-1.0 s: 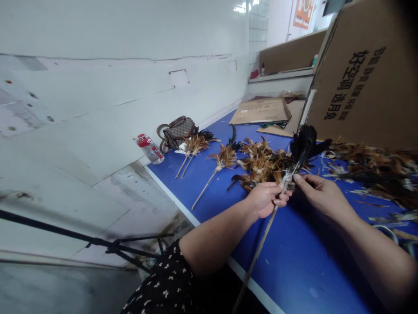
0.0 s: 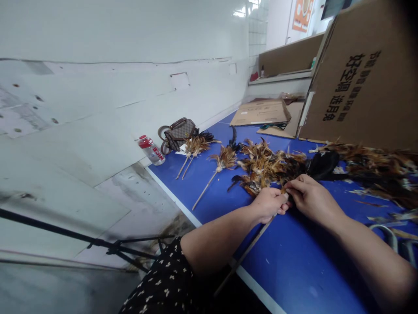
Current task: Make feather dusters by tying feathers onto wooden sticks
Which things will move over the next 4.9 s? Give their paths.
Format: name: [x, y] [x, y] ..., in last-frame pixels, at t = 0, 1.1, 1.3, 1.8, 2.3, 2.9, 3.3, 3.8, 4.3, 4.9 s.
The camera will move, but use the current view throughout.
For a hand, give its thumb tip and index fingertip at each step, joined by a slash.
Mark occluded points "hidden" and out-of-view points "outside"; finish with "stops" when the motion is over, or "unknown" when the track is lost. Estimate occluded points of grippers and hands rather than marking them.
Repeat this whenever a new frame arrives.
black and brown feather duster on a wooden stick: [286, 194] [288, 197] [288, 197] [280, 180] [286, 184] [283, 188] [256, 166] [261, 168] [275, 187] [277, 193]
left hand: [296, 193]/[286, 200] [295, 190]/[289, 203] [294, 193]/[289, 204] [283, 185]/[278, 191] [292, 189]/[284, 196] [290, 193]/[285, 200] [265, 168]/[261, 173] [267, 170]/[265, 179] [283, 190]/[276, 192] [281, 198]/[276, 193]
right hand: [290, 187]/[283, 189] [301, 190]/[290, 193] [298, 190]/[288, 195] [302, 178]/[299, 180] unknown

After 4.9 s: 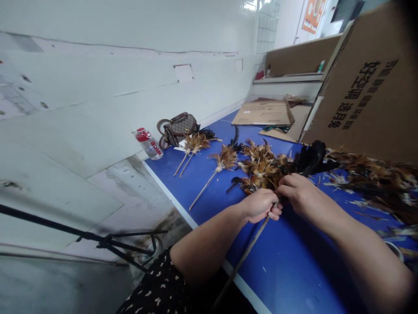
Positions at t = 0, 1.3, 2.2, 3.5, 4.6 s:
black and brown feather duster on a wooden stick: [278, 200] [264, 180] [276, 188] [271, 187] [276, 192]
small brown feather: hidden [295, 178] [282, 179] hidden hidden
left hand: [283, 205]/[278, 201] [269, 188]/[271, 185] [288, 191]/[280, 196] [277, 184]/[273, 190] [286, 194]/[279, 198]
right hand: [281, 193]/[278, 199] [294, 179]/[295, 179] [276, 181]/[281, 190] [274, 183]/[280, 190] [288, 179]/[298, 192]

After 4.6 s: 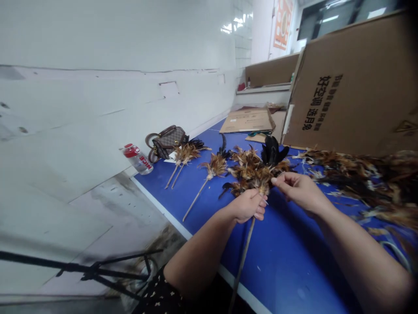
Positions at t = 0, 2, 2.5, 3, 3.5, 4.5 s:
black and brown feather duster on a wooden stick: [262, 192] [279, 192] [331, 198] [321, 171] [292, 185] [270, 202]
thin white string: hidden outside [354, 215] [339, 199] [313, 219] [313, 237]
left hand: [271, 193]/[266, 198] [286, 195]/[285, 197] [342, 200]/[339, 205] [328, 183]/[324, 182] [279, 188]/[288, 192] [259, 204]/[263, 208]
right hand: [270, 179]/[281, 189] outside [368, 228]/[364, 230] [355, 218]/[350, 219] [333, 246]/[326, 251] [329, 251]/[323, 256]

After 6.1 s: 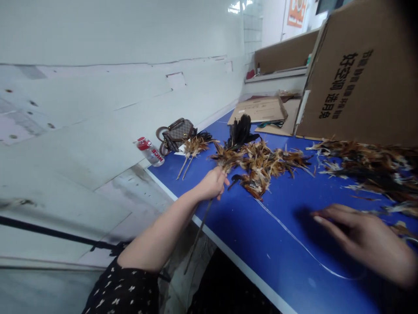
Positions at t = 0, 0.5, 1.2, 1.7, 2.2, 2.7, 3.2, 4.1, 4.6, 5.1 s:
black and brown feather duster on a wooden stick: [224, 170] [215, 175] [254, 178] [271, 192] [302, 220] [304, 224] [304, 226] [297, 219] [295, 191] [309, 206]
thin white string: [294, 237] [296, 239] [298, 241] [303, 246] [317, 261] [317, 263] [316, 261] [315, 261] hidden hidden
left hand: [228, 172]/[226, 180] [218, 176]/[217, 181] [254, 186]/[254, 191] [262, 206]/[265, 201] [287, 226]/[288, 221] [288, 226]/[288, 224] [287, 227]/[288, 224] [284, 228]/[285, 221] unknown
right hand: [318, 220]/[310, 217] [256, 186]/[256, 189] [315, 200]/[309, 199] unknown

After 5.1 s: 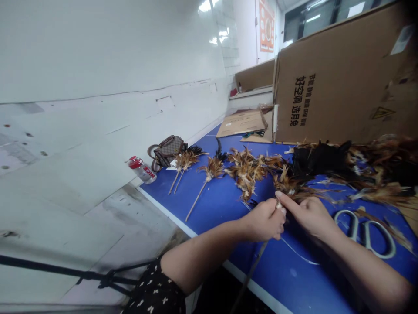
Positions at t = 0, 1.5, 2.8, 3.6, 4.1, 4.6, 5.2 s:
black and brown feather duster on a wooden stick: [281, 201] [267, 187] [273, 194] [250, 182] [242, 182] [227, 177] [233, 174]
thin white string: hidden [292, 249] [294, 252] [278, 238] [273, 233] [270, 231] [267, 196]
dark brown feather with a pale base: hidden hidden hidden [259, 208] [259, 200] [286, 178] [286, 178]
right hand: [275, 194]/[303, 219] [280, 189]/[280, 193] [274, 193]/[280, 202] [265, 210]/[264, 216] [268, 205]/[269, 213] [284, 202]/[285, 202] [278, 203]/[282, 209]

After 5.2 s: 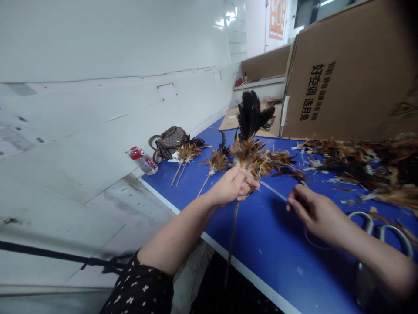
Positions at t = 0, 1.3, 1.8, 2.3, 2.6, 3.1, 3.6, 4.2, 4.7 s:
black and brown feather duster on a wooden stick: [242, 169] [286, 191] [291, 199] [264, 163] [267, 171] [280, 183] [280, 187] [276, 189] [274, 187]
thin white string: [278, 194] [334, 241] [294, 189] [282, 178] [272, 188] [280, 183] [291, 206] [287, 196] [287, 197]
left hand: [253, 170]/[249, 179] [288, 201]/[285, 207] [275, 202]/[278, 200] [266, 175]/[264, 177] [263, 186]/[265, 186] [278, 199]/[274, 198] [291, 191]/[283, 195] [282, 196]/[276, 197] [280, 196]/[276, 195]
right hand: [288, 201]/[292, 207] [300, 187]/[308, 197] [296, 180]/[301, 184] unknown

